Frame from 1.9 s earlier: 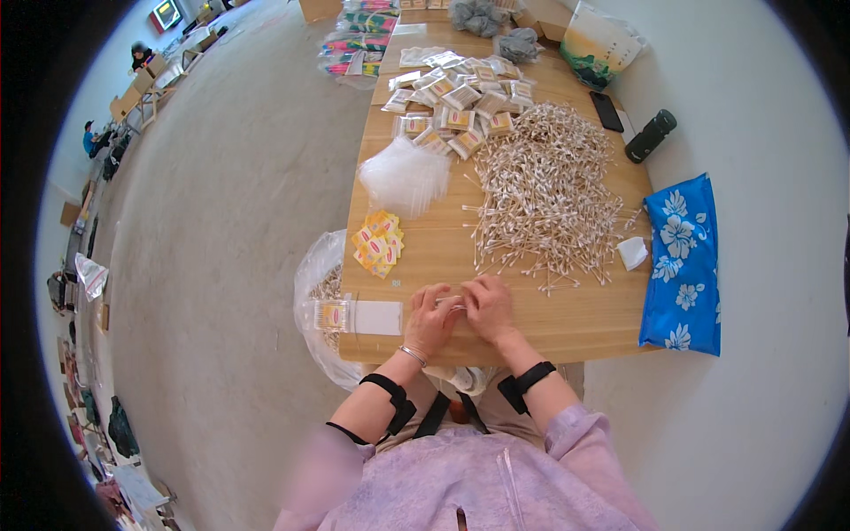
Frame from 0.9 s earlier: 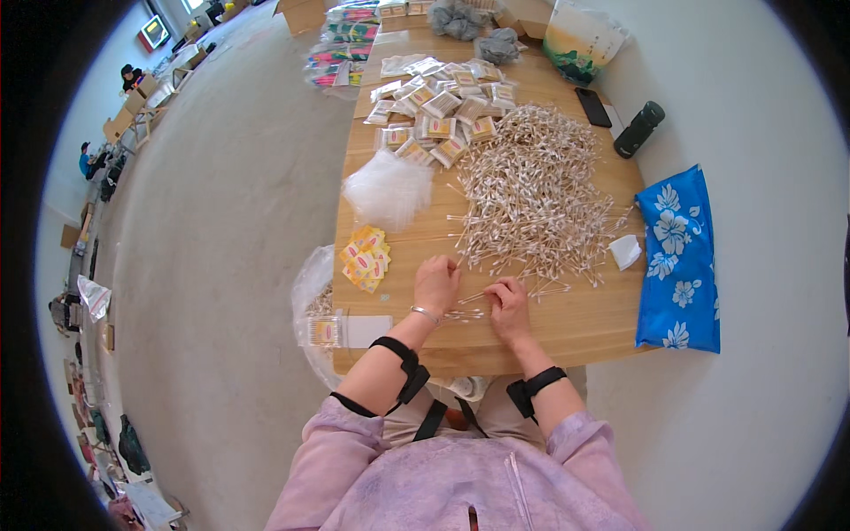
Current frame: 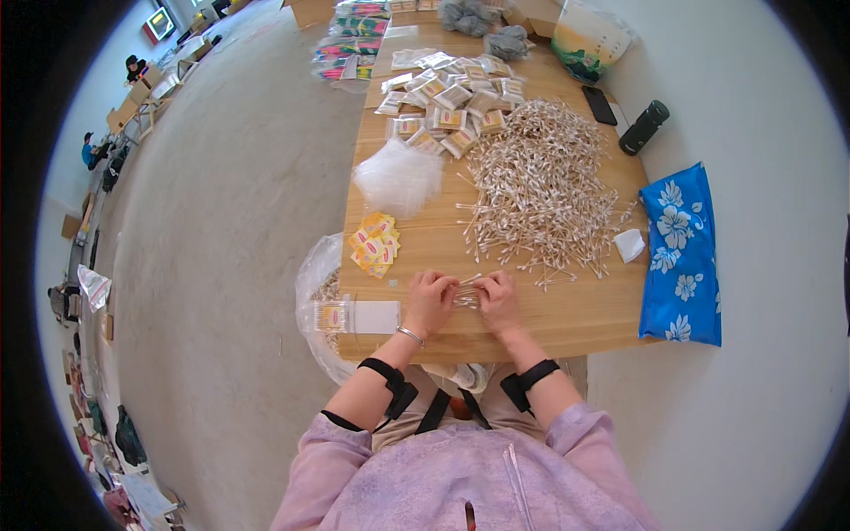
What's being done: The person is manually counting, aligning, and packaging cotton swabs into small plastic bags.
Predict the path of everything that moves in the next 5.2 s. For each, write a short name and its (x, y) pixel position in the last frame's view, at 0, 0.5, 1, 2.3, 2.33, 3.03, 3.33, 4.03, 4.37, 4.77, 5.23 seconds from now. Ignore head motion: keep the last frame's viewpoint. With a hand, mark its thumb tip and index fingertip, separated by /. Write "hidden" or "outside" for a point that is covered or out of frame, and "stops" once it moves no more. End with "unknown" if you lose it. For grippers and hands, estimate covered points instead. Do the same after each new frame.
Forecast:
bunch of cotton swabs: (465, 295) (458, 295) (445, 303) (445, 302) (444, 303) (444, 295) (442, 298) stops
left hand: (453, 292)/(453, 283) (456, 308)/(449, 280) (422, 289)/(424, 274) (416, 294)/(419, 277) (412, 293)/(415, 277) (411, 287)/(415, 272) (408, 278)/(412, 263) (403, 284)/(414, 268) (404, 284)/(415, 268) (404, 277)/(413, 261) (410, 282)/(421, 267)
right hand: (480, 290)/(477, 281) (476, 294)/(475, 272) (441, 339)/(458, 293) (460, 303)/(473, 269) (460, 303)/(474, 269) (457, 304)/(467, 269) (450, 302)/(452, 271) (444, 300)/(460, 267) (433, 339)/(441, 291) (453, 320)/(468, 274) (457, 289)/(465, 262)

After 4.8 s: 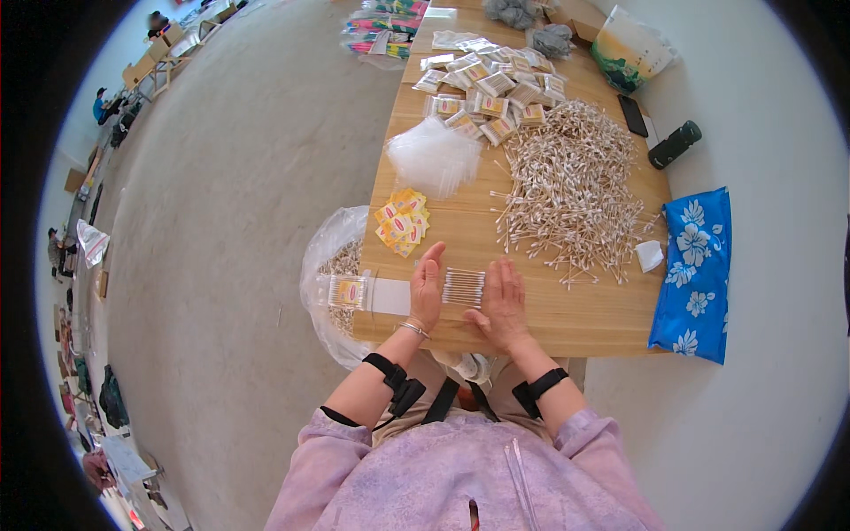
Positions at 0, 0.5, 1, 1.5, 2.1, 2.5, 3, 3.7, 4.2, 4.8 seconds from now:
left hand: (429, 259)/(438, 244) (435, 265)/(445, 251) (427, 267)/(440, 251) (432, 267)/(445, 251) (430, 268)/(441, 251) (431, 268)/(444, 252) (439, 291)/(434, 270) (463, 335)/(455, 299) (463, 328)/(453, 294) (464, 320)/(452, 286)
right hand: (471, 309)/(493, 264) (481, 277)/(491, 251) (451, 319)/(470, 274) (444, 320)/(469, 274) (487, 270)/(501, 244) (469, 286)/(493, 253) (446, 324)/(468, 273) (448, 320)/(467, 271) (455, 322)/(468, 271) (455, 321)/(467, 273)

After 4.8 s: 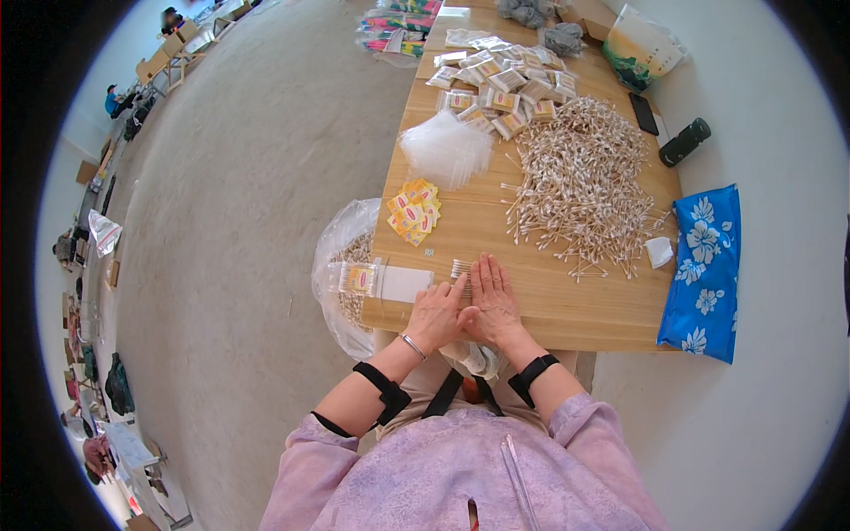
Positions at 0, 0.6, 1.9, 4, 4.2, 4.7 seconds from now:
bunch of cotton swabs: (466, 279) (466, 281) (465, 284) (410, 284) (411, 284) (398, 284)
left hand: (474, 310)/(462, 277) (462, 300)/(461, 268) (452, 272)/(449, 251) (387, 265)/(399, 252) (393, 272)/(396, 254) (361, 267)/(363, 256)
right hand: (465, 312)/(478, 264) (460, 309)/(478, 263) (455, 316)/(475, 272) (402, 310)/(425, 269) (402, 311)/(425, 269) (388, 312)/(415, 269)

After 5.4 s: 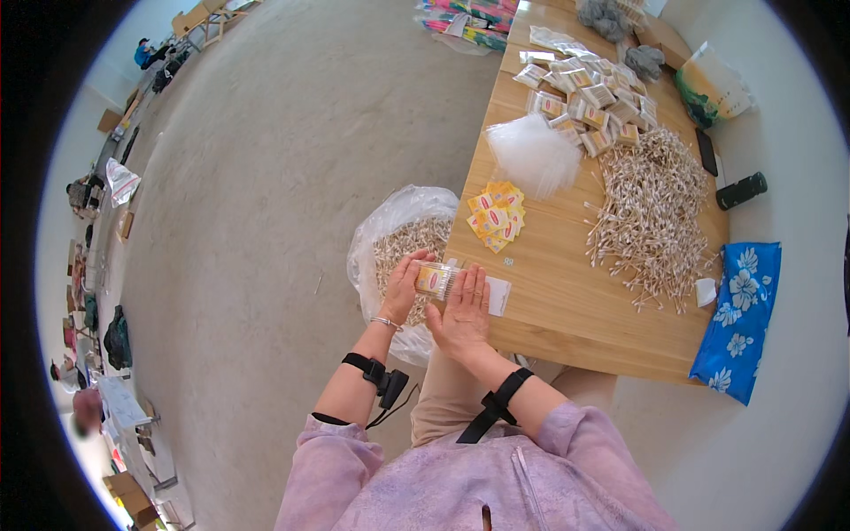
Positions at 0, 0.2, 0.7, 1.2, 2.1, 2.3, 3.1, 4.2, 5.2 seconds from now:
bunch of cotton swabs: (454, 283) (454, 285) (435, 275) hidden hidden hidden hidden hidden hidden
bunch of cotton swabs: hidden hidden hidden hidden hidden hidden (553, 285) (551, 302) (554, 306)
left hand: (416, 259)/(427, 251) (407, 255)/(418, 244) (414, 255)/(428, 244) (418, 260)/(405, 240) (545, 288)/(547, 264) (558, 268)/(559, 239) (540, 294)/(544, 291) (541, 307)/(548, 295) (549, 312)/(555, 285)
right hand: (432, 306)/(467, 270) (466, 280)/(493, 250) (429, 274)/(447, 245) (556, 237)/(580, 220) (593, 294)/(605, 278) (583, 297)/(597, 279) (585, 284)/(594, 278) (564, 270)/(574, 263) (604, 291)/(605, 284)

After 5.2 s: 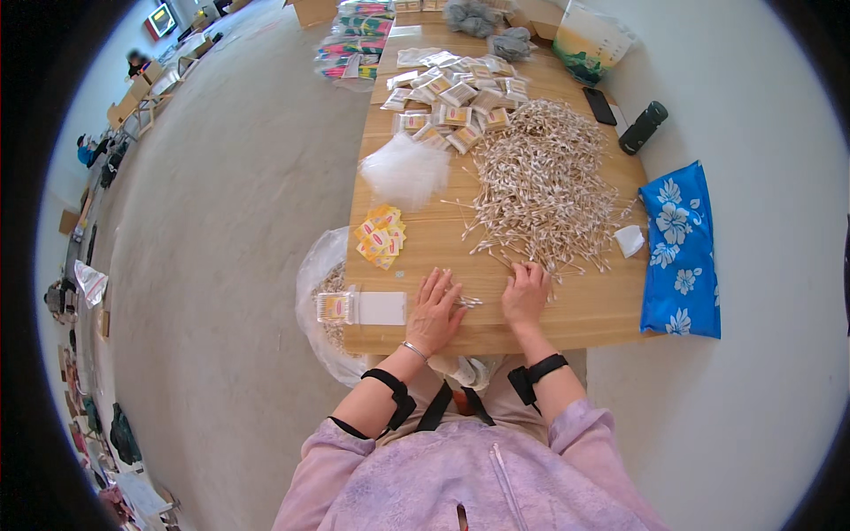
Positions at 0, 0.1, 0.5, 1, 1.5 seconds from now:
left hand: (462, 310)/(459, 284) (463, 310)/(459, 287) (460, 308)/(446, 277) (460, 313)/(455, 283) (476, 320)/(469, 278)
right hand: (514, 275)/(513, 268) (514, 273)/(513, 265) (472, 294)/(464, 286) (466, 293)/(467, 272) (511, 286)/(516, 278)

